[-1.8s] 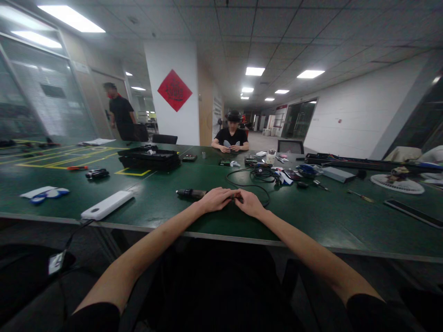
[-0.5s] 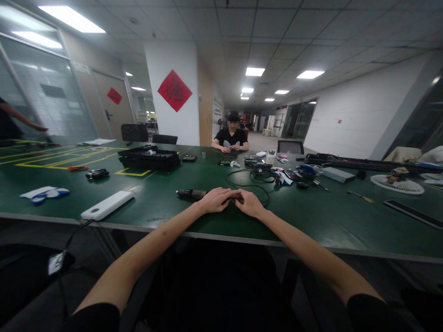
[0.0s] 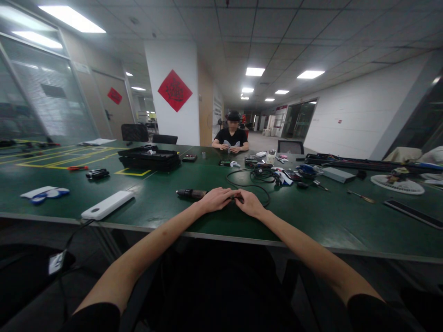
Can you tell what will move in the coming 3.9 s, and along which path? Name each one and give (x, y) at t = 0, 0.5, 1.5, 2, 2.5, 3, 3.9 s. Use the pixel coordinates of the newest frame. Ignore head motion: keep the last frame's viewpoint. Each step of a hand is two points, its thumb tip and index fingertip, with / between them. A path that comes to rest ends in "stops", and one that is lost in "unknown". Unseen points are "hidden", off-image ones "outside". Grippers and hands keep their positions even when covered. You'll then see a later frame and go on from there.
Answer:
corded electric screwdriver: (204, 196) (203, 195) (203, 195) (202, 194) (158, 184) (145, 183) (203, 187)
left hand: (230, 201)/(240, 191) (230, 201)/(240, 191) (231, 200)/(240, 191) (230, 198)/(229, 198) (184, 176)/(186, 178) (192, 174)/(192, 178) (228, 195)/(226, 197)

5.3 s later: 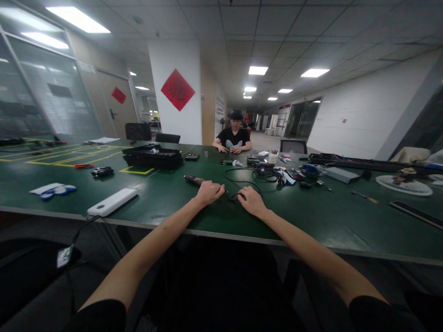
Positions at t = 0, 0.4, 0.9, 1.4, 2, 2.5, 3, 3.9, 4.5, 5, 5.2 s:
left hand: (224, 187)/(220, 192) (224, 184)/(225, 182) (220, 182)/(224, 171) (219, 186)/(218, 185) (220, 194)/(217, 185) (224, 196)/(226, 192) (228, 198)/(229, 196) stops
right hand: (238, 195)/(238, 196) (239, 196)/(238, 196) (239, 196)/(238, 196) (239, 195)/(239, 196) (245, 187)/(245, 189) (235, 201)/(231, 200) (238, 198)/(236, 197) stops

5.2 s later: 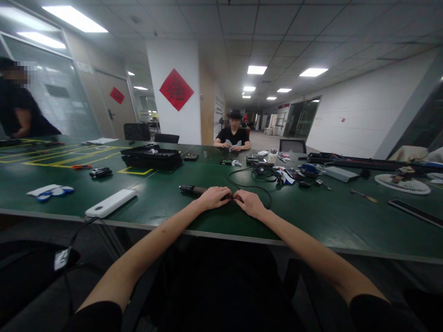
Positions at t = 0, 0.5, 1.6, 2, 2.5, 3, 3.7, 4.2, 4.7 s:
corded electric screwdriver: (204, 193) (204, 193) (204, 193) (204, 193) (204, 193) (203, 192) (216, 182) stops
left hand: (230, 200)/(231, 197) (230, 200)/(230, 197) (230, 201)/(231, 198) (230, 200)/(231, 198) (229, 201)/(232, 198) (230, 201)/(230, 197) (239, 189)/(239, 188) (237, 188)/(241, 186) (238, 186)/(241, 184)
right hand: (237, 200)/(235, 199) (237, 200)/(235, 199) (235, 201)/(233, 199) (236, 200)/(233, 199) (237, 201)/(235, 199) (237, 199)/(235, 198) (244, 187)/(242, 186) (245, 183)/(241, 183) (244, 186)/(242, 186)

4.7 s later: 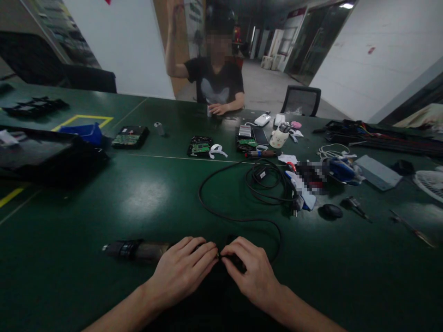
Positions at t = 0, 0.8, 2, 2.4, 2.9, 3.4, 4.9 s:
corded electric screwdriver: (161, 252) (170, 243) stops
left hand: (214, 257)/(219, 249) (221, 245)/(225, 233) (221, 239)/(222, 230) (220, 239)/(222, 230) (221, 242)/(223, 232) (220, 246)/(224, 234) (220, 243)/(221, 235)
right hand: (227, 257)/(223, 254) (231, 237)/(227, 235) (234, 234)/(227, 233) (235, 234)/(229, 234) (234, 239)/(227, 237) stops

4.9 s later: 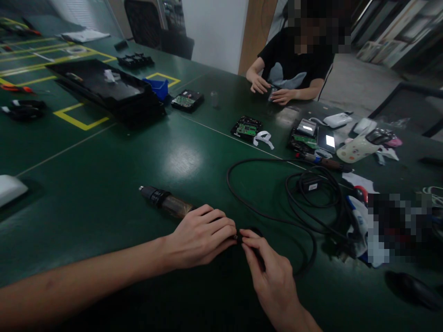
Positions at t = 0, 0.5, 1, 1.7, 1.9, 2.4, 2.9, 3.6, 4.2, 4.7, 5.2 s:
right hand: (248, 248)/(241, 240) (248, 247)/(241, 241) (247, 248)/(240, 241) (247, 248)/(241, 241) (248, 248)/(240, 241) (248, 248)/(241, 241) (247, 248)/(241, 242) (295, 246)/(298, 246) (251, 242)/(246, 238) stops

